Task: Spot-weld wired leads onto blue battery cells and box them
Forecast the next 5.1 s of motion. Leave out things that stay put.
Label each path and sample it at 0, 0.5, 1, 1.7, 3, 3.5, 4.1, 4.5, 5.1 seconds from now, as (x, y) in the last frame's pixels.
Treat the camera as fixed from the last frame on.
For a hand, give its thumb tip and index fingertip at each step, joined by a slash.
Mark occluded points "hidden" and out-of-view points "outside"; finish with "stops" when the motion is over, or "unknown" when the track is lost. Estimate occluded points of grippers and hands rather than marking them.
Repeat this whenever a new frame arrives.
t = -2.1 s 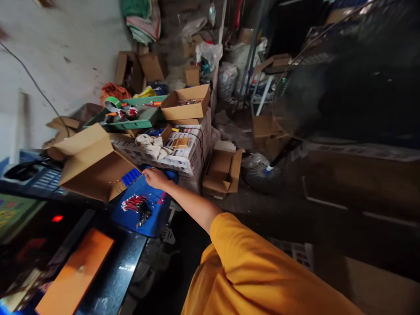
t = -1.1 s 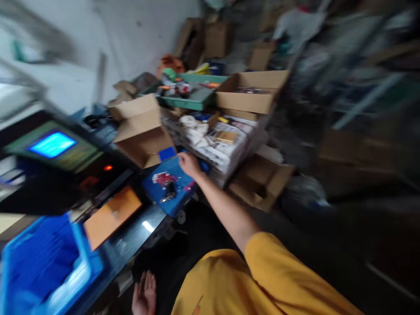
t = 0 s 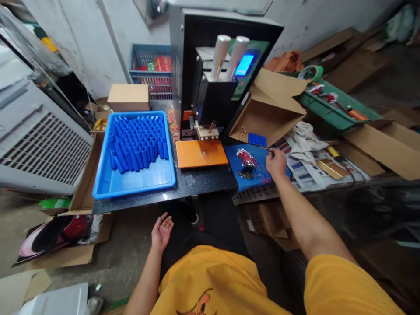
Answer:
thin wired lead: hidden hidden hidden hidden (286, 162) (257, 171) (224, 180) (223, 181) (233, 183)
left hand: (162, 219)/(167, 214) (158, 223)/(161, 216) (157, 220)/(162, 217) (165, 215)/(168, 212) (259, 183)/(255, 179) (257, 174)/(250, 176) (230, 180)/(222, 184) (202, 177)/(200, 174) (152, 165)/(152, 159)
right hand: (270, 156)/(267, 152) (273, 154)/(270, 151) (277, 158)/(273, 153) (260, 164)/(260, 167) (297, 151)/(290, 157) (262, 163)/(257, 166) (229, 179)/(227, 181) (229, 177)/(226, 179) (237, 176)/(234, 181)

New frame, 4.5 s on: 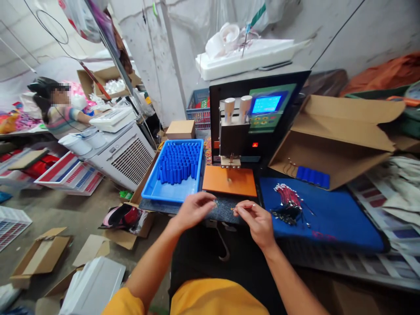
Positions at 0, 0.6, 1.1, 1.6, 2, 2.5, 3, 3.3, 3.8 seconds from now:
blue battery cell: hidden (177, 178) (217, 176) (227, 176) stops
thin wired lead: (233, 209) (246, 216) (256, 200) (240, 176) (233, 172) stops
left hand: (213, 199)/(213, 197) (179, 181)/(180, 176) (221, 179)/(218, 171) (233, 180)/(233, 177) stops
right hand: (239, 206)/(238, 209) (250, 209)/(250, 214) (259, 192)/(258, 198) (241, 174)/(240, 176) (236, 172)/(234, 173) stops

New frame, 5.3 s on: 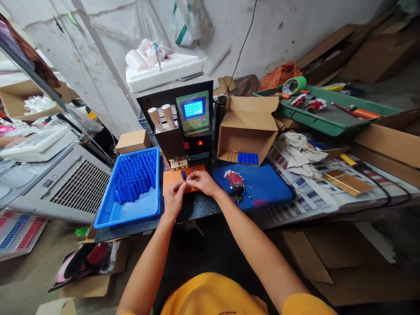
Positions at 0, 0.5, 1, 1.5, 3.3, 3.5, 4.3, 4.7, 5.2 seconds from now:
blue battery cell: (184, 176) (184, 175) (183, 180) (182, 175) (182, 175) (182, 175) (189, 180) (211, 172) (228, 163)
left hand: (186, 182)/(187, 184) (184, 188)/(186, 180) (185, 182)/(186, 176) (186, 178)/(186, 173) (184, 177)/(186, 172) (185, 177)/(186, 173) (194, 183)/(192, 178) (215, 175)/(211, 170) (231, 165)/(230, 161)
right hand: (186, 180)/(188, 181) (189, 177)/(192, 179) (192, 172)/(194, 177) (190, 169)/(192, 175) (183, 169)/(186, 173) (183, 171)/(186, 175) (220, 179)/(220, 182) (271, 174)/(269, 177) (266, 179)/(262, 181)

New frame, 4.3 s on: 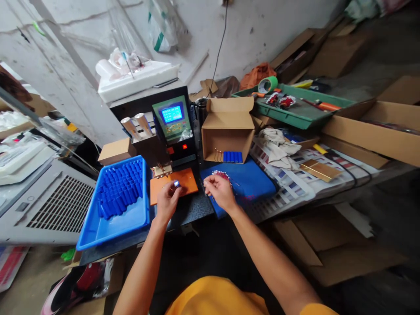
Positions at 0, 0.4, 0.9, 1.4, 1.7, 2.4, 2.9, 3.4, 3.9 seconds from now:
blue battery cell: (176, 185) (197, 175) (213, 164) (218, 158) (220, 152) (222, 152) (219, 153) hidden hidden
left hand: (180, 187)/(179, 182) (201, 177)/(197, 172) (215, 165)/(214, 161) (220, 158)/(222, 156) (222, 155)/(218, 154) (225, 154)/(222, 150) (222, 152)/(216, 154) (225, 154)/(220, 158) (222, 155)/(217, 157)
right hand: (204, 181)/(205, 183) (252, 170)/(252, 173) (249, 175)/(246, 178) stops

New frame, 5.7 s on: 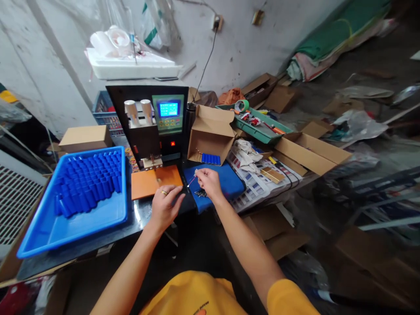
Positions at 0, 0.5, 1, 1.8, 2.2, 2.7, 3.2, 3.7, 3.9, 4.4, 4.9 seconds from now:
blue battery cell: hidden hidden hidden (114, 185) (149, 174) (155, 172) stops
thin wired lead: (192, 181) (165, 189) (162, 189) (169, 184) (169, 175) (159, 169) stops
left hand: (182, 194)/(182, 188) (162, 191)/(162, 192) (116, 192)/(116, 186) (122, 185)/(113, 178) (155, 176)/(153, 173) (160, 174)/(159, 169) stops
right hand: (194, 169)/(198, 176) (167, 185)/(168, 187) (159, 185)/(163, 187) (167, 177)/(169, 181) (168, 170)/(170, 173) (161, 167)/(160, 170) (159, 167)/(158, 171) stops

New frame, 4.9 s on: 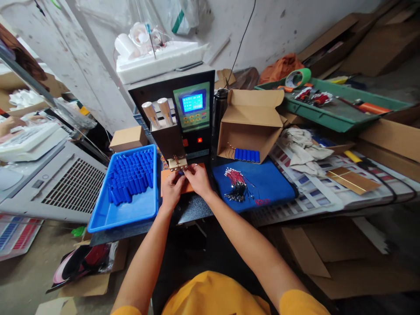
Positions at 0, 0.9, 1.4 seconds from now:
thin wired lead: (183, 170) (186, 177) (189, 176)
right hand: (182, 169)/(183, 170) (186, 176)/(189, 180) (191, 173)/(194, 179)

